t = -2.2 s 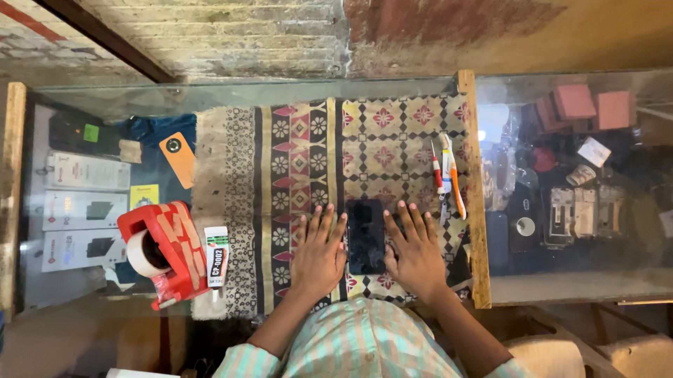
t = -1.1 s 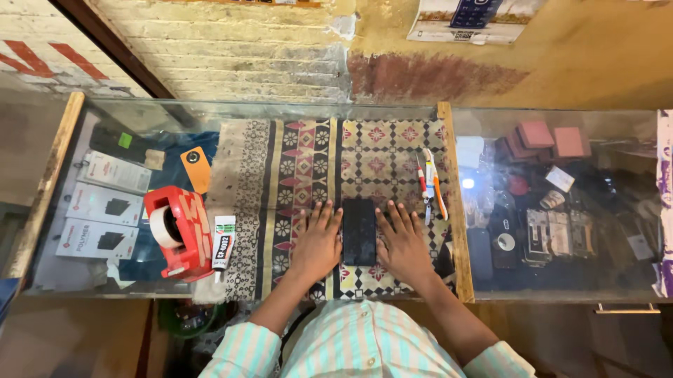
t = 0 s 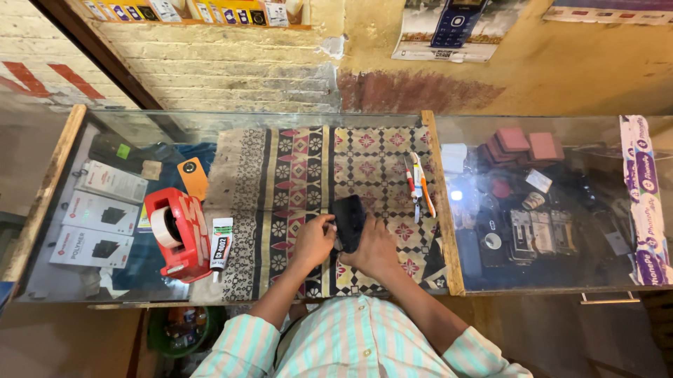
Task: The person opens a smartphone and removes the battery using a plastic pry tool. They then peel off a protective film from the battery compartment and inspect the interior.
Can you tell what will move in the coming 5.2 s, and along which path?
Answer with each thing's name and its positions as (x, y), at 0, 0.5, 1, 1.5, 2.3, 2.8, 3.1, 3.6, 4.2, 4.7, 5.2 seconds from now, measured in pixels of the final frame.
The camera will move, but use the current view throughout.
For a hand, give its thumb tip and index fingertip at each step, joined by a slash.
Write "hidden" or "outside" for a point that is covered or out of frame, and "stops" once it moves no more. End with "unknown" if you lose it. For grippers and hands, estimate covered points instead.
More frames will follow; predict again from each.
smartphone body: (349, 223) (356, 219) (372, 217) (365, 205) (354, 208) (352, 212) (352, 215) (349, 222) (352, 225) (369, 245) (369, 230)
left hand: (338, 224)/(336, 211) (358, 230)/(337, 193) (376, 237)/(366, 213) (349, 210)/(331, 184) (361, 206)/(320, 166) (362, 211)/(317, 167) (366, 214)/(319, 164) (361, 219)/(324, 172) (360, 219)/(326, 177) (383, 243)/(352, 191) (386, 245)/(362, 189)
right hand: (339, 259)/(370, 208) (351, 253)/(373, 212) (357, 260)/(379, 192) (378, 220)/(384, 205) (387, 250)/(376, 220) (390, 253)/(376, 224) (385, 256)/(376, 228) (374, 259)/(372, 235) (375, 248)/(371, 231) (380, 220)/(369, 197) (393, 218)/(383, 212)

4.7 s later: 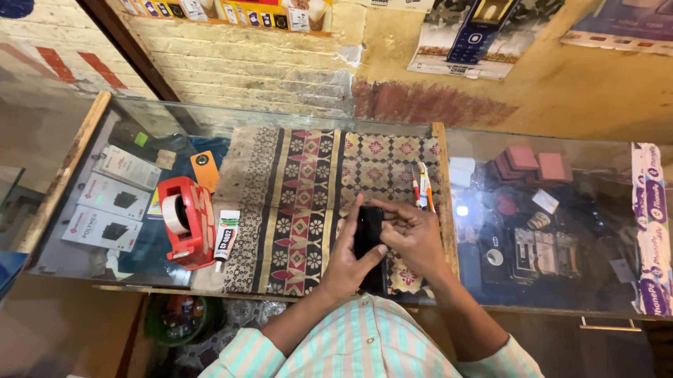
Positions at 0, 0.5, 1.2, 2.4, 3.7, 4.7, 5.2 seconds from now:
smartphone body: (370, 248) (371, 234) (372, 252) (346, 222) (349, 213) (342, 220) (338, 221)
left hand: (384, 247)/(358, 195) (387, 249)/(368, 192) (370, 282)/(386, 209) (357, 240)/(327, 181) (354, 220)/(329, 184) (330, 224)/(362, 193) (330, 224)/(360, 194)
right hand: (384, 225)/(374, 202) (397, 225)/(387, 218) (392, 232)/(382, 230) (370, 256)/(361, 230) (372, 250)/(365, 221) (360, 256)/(350, 230) (362, 255)/(354, 232)

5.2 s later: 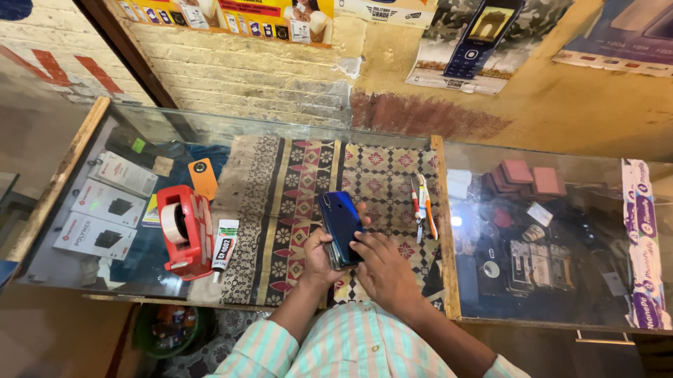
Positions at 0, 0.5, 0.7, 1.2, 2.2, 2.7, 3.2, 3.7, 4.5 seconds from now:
smartphone body: (338, 232) (347, 233) (345, 234) (335, 234) (357, 219) (356, 218) (356, 219) (356, 221) (354, 225)
dark blue phone back cover: (343, 227) (362, 229) (372, 226) (396, 209) (381, 218) stops
left hand: (329, 235)/(359, 205) (354, 235)/(339, 198) (345, 232)/(356, 216) (331, 239)/(348, 203) (333, 209)/(353, 200) (332, 216)/(351, 203) (333, 219)/(348, 203) (333, 221)/(360, 209) (333, 218)/(356, 209)
right hand: (361, 266)/(354, 243) (364, 267)/(370, 229) (373, 260)/(381, 226) (400, 227)/(415, 201) (373, 235)/(376, 210) (355, 250)/(377, 212) (352, 253)/(377, 215) (354, 252)/(382, 222) (366, 232)/(372, 222)

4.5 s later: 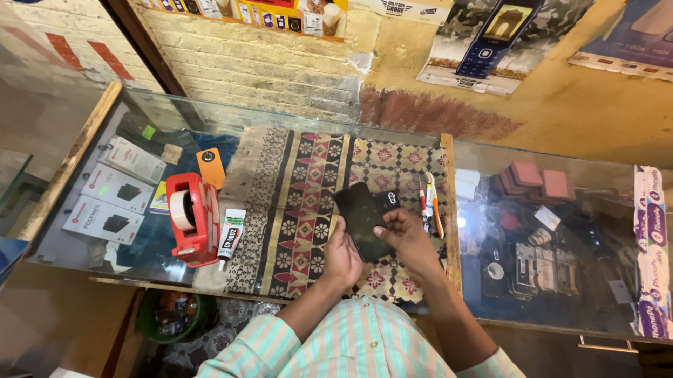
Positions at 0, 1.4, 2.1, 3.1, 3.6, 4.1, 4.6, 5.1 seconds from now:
smartphone body: (360, 220) (332, 212) (354, 228) (328, 229) (347, 229) (350, 233) (347, 229) (342, 226)
phone screen panel: (365, 222) (372, 234) hidden (375, 245) stops
white phone battery with yellow edge: hidden hidden (355, 236) (331, 238) (348, 236) (351, 241) (352, 237) (348, 235)
white and yellow pry tool: (429, 200) (429, 200) (429, 200) (429, 200) (429, 200) (431, 200) (403, 226) (383, 244)
left hand: (339, 213)/(362, 204) (322, 207)/(325, 200) (325, 198)/(382, 197) (298, 208)/(340, 202) (317, 201)/(360, 201) (322, 207)/(367, 210) (339, 208)/(362, 214) (331, 210)/(351, 211)
right hand: (371, 227)/(378, 218) (366, 245)/(366, 242) (360, 261)/(367, 235) (446, 190)/(445, 185) (419, 188)/(431, 191) (416, 191)/(433, 192) (404, 240)/(401, 225) (388, 249)/(386, 237)

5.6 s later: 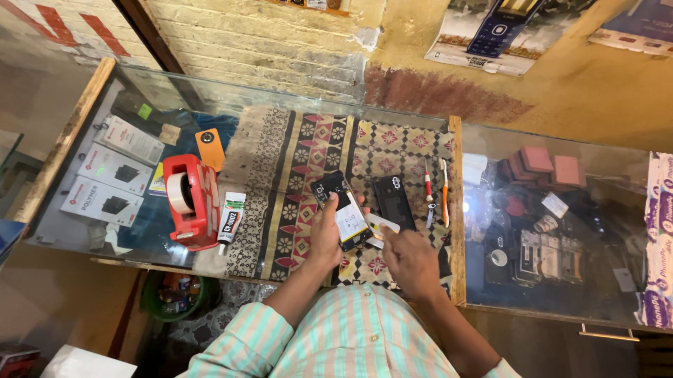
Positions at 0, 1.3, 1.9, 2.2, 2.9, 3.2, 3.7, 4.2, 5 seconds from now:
smartphone body: (342, 211) (348, 214) (348, 211) (342, 208) (333, 210) (321, 218) (320, 223) (327, 227) (352, 235)
white phone battery with yellow edge: (349, 220) (353, 224) (355, 217) (363, 218) (381, 209) (353, 185) (346, 187) stops
white and yellow pry tool: (377, 240) (392, 236) hidden hidden hidden hidden (399, 188) (399, 248) (412, 250)
left hand: (332, 194)/(352, 194) (334, 191)/(363, 195) (329, 194)/(364, 192) (322, 190)/(346, 185) (312, 191)/(340, 188) (310, 203)/(332, 202) (291, 204)/(328, 202) (324, 213)/(333, 204) (318, 211)/(367, 214)
right hand: (386, 243)/(382, 227) (374, 237)/(374, 219) (352, 242)/(375, 209) (362, 242)/(384, 211) (387, 219)/(387, 214) (348, 199)/(365, 184) (397, 191)/(392, 164) (404, 257)/(388, 237) (426, 213)/(436, 200)

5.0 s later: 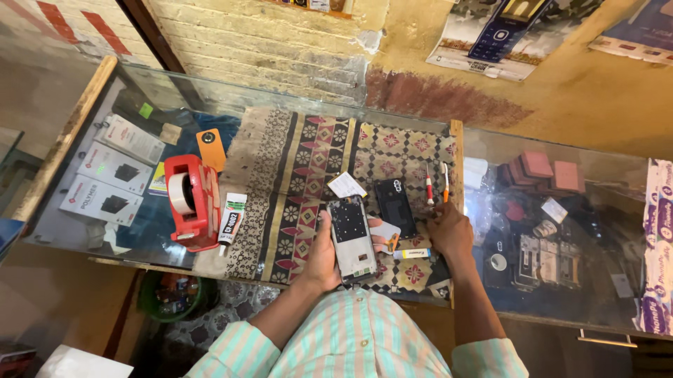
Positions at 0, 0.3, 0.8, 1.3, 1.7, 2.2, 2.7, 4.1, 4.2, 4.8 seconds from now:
smartphone body: (352, 237) (367, 247) (377, 235) (383, 237) (384, 235) (387, 229) (389, 229) (394, 232) stops
small metal blade tool: (431, 216) (431, 212) (375, 205) (378, 207) (379, 205) (381, 206) (384, 205) (386, 194) (386, 195) (383, 201)
left hand: (319, 213)/(368, 217) (338, 228)/(365, 220) (342, 211)/(368, 190) (353, 212)/(379, 186) (354, 211)/(381, 186) (369, 208)/(396, 190) (372, 204)/(399, 186) (370, 191)/(400, 196) (368, 201)/(399, 192) (369, 196)/(405, 183)
right hand: (426, 217)/(436, 203) (432, 215)/(433, 206) (383, 216)/(384, 204) (387, 216)/(385, 204) (389, 214)/(386, 202) (389, 214)/(388, 206) (392, 209)/(389, 202) (397, 197)/(392, 189) (398, 198)/(392, 191) (393, 202)/(388, 194)

